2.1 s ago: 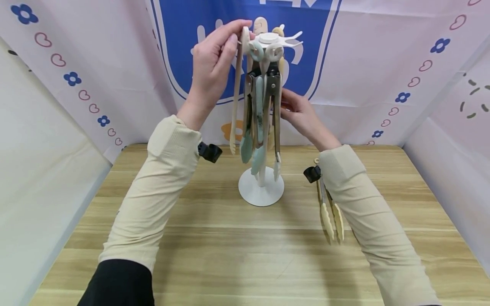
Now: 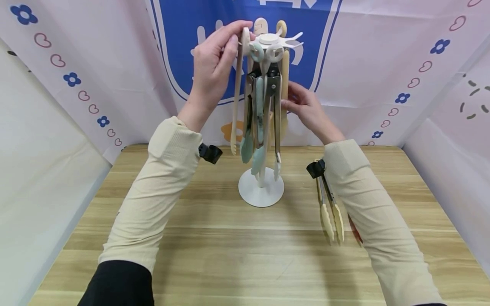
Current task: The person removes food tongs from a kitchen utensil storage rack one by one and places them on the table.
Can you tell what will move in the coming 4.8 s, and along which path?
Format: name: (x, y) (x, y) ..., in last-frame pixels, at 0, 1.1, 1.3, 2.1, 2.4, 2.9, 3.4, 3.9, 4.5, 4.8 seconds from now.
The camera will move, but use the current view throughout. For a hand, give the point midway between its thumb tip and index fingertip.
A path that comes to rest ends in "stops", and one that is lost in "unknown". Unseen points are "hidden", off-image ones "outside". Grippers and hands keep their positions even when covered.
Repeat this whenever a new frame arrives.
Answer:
beige-tipped steel tongs with wide heads: (285, 83) (300, 101) (304, 105) (327, 120) (336, 126) (353, 132) (367, 141) (378, 150) (385, 167) (385, 175)
right hand: (273, 92) (290, 104) (294, 106) (316, 117) (325, 122) (341, 127) (356, 135) (366, 147) (372, 158) (372, 164)

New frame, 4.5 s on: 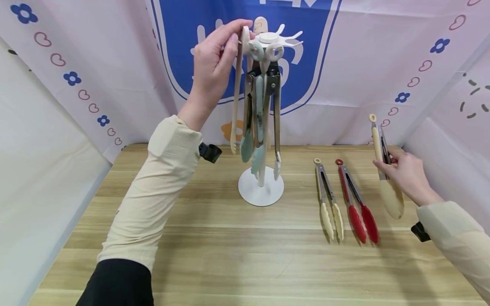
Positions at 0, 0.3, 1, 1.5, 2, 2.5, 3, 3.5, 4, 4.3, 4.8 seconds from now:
beige-tipped steel tongs with wide heads: (384, 166) (385, 174) (385, 190) (382, 196) (381, 198) (378, 199) (377, 199) (376, 205) stops
right hand: (372, 157) (372, 163) (372, 179) (370, 186) (367, 194) (366, 195) (368, 182) (355, 152) (344, 124) (338, 111) (329, 82)

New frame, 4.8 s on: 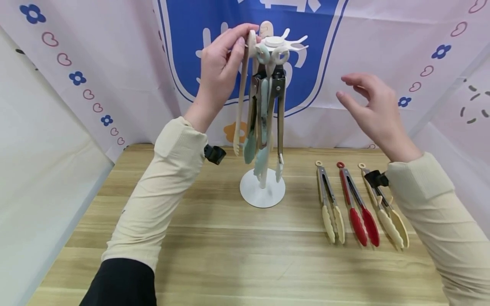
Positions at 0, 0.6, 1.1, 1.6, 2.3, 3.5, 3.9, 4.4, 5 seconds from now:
left hand: (243, 36) (244, 36) (243, 36) (241, 35) (232, 83) (239, 111) (239, 113) (236, 109) (232, 109)
right hand: (333, 86) (320, 52) (296, 36) (287, 43) stops

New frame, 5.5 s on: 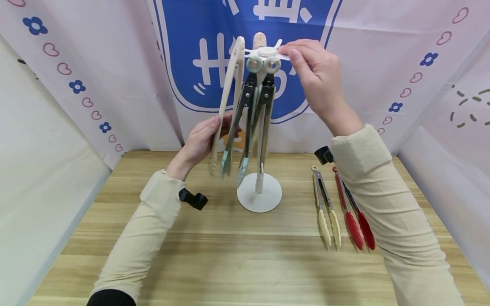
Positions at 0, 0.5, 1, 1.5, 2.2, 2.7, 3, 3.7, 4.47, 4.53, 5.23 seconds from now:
cream plastic slotted tongs: (227, 103) (226, 105) (226, 106) (226, 106) (222, 106) (218, 107) (214, 105) (203, 107) (196, 128) (195, 131) (194, 156)
left hand: (224, 118) (222, 119) (226, 127) (225, 126) (219, 117) (214, 116) (211, 114) (200, 116) (195, 130) (195, 131) (192, 151)

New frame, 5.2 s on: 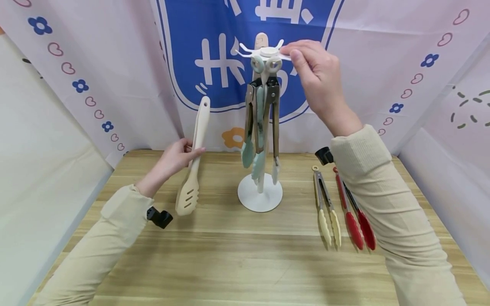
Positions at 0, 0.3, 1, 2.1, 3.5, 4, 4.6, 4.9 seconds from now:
cream plastic slotted tongs: (196, 156) (195, 163) (197, 181) (200, 194) (202, 197) (204, 179) stops
left hand: (194, 150) (194, 157) (197, 175) (201, 188) (202, 186) (216, 162) (231, 145) (236, 141)

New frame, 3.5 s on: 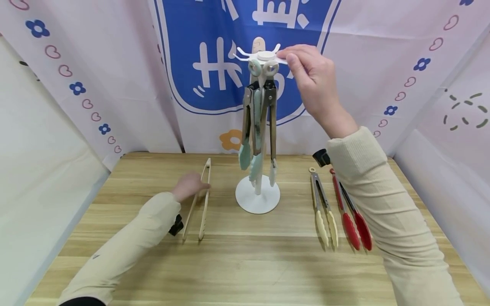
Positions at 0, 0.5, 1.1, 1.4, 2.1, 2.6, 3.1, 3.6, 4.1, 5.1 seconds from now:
cream plastic slotted tongs: (200, 199) (203, 181) stops
mint green steel tongs: (254, 122) (254, 122) (254, 122) (254, 122) (255, 122) (255, 122) (253, 121) (249, 120) (242, 117) (222, 122)
left hand: (200, 188) (214, 164) (229, 147) (234, 142) (246, 140) (247, 138) (245, 138) (242, 135) (238, 132) (223, 136)

